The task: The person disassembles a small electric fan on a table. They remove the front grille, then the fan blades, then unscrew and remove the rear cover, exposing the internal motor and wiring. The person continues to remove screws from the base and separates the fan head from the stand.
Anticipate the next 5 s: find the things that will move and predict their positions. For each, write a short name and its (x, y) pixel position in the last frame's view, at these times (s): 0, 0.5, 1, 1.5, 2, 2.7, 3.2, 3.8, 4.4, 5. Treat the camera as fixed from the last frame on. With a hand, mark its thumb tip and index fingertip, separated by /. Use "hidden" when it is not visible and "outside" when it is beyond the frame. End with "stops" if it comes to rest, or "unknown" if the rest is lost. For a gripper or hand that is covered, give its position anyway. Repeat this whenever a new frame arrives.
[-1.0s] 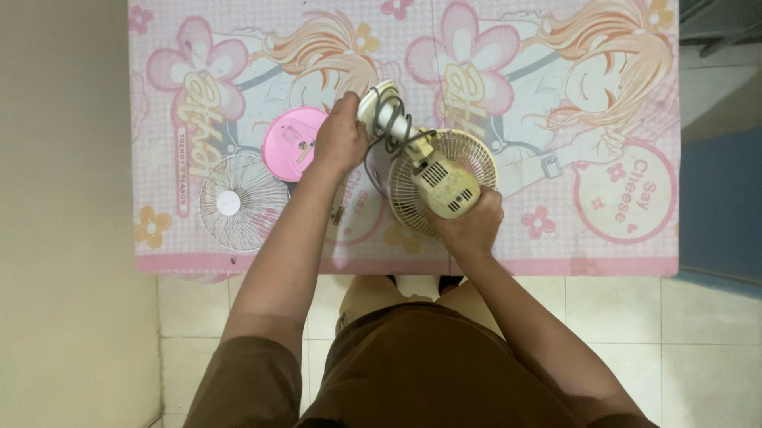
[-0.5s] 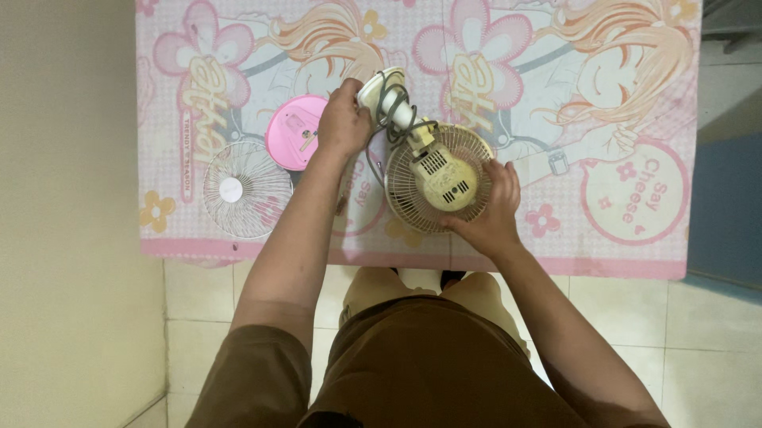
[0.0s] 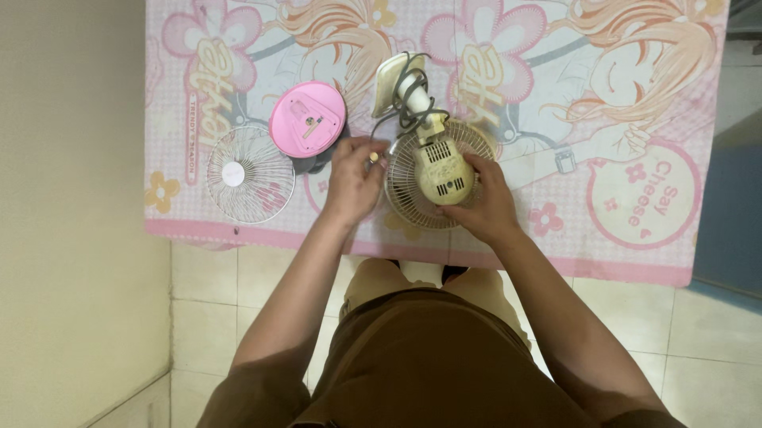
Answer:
cream electric fan with wrapped cord: (433, 145) (428, 152) (427, 156) (427, 164) stops
small screwdriver with yellow cap: (371, 160) (375, 174) (413, 199) (427, 202) (426, 200) (424, 197) hidden hidden hidden hidden
left hand: (380, 161)/(383, 150) (391, 177)/(385, 161) (414, 207)/(415, 188) (422, 210)/(430, 197) (423, 207)/(435, 195) (417, 199)/(425, 184) (420, 200)/(427, 187) (424, 211)/(438, 194) (438, 212)/(451, 198) (433, 211)/(446, 198)
right hand: (440, 211)/(467, 156) (434, 224)/(461, 168) (436, 214)/(444, 173) (437, 211)/(441, 171) (434, 211)/(439, 172) (432, 212)/(441, 174) (429, 213)/(438, 174) (437, 209)/(437, 178) (443, 204)/(444, 191) (439, 208)/(445, 190)

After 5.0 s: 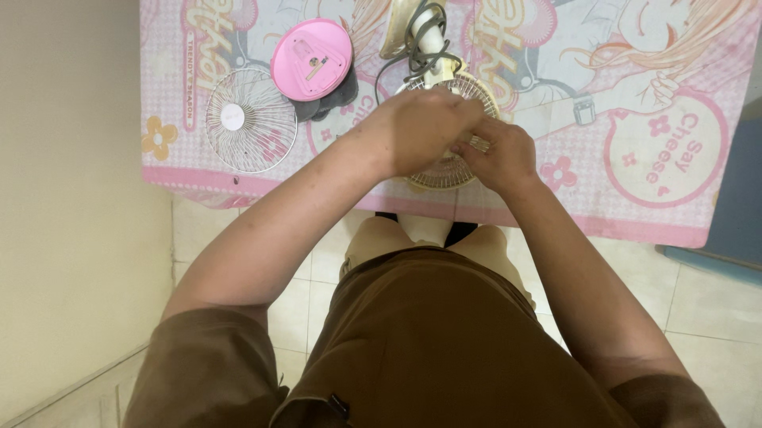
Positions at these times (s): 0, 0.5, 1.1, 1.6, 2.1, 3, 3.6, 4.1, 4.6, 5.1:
left hand: (448, 138)/(464, 120) (463, 135)/(456, 117) (477, 128)/(461, 104) (470, 124)/(455, 107) (469, 125)/(461, 108) (459, 121)/(469, 97) (460, 120)/(461, 98) (462, 120)/(460, 100) (453, 115)/(465, 92) (458, 132)/(470, 105)
right hand: (453, 148)/(460, 127) (453, 146)/(463, 122) (459, 136)/(456, 125) (455, 139)/(458, 119) (455, 143)/(458, 115) (456, 128)/(451, 115) (452, 135)/(456, 102) (454, 132)/(460, 101) (447, 137)/(454, 107) (454, 139)/(448, 124)

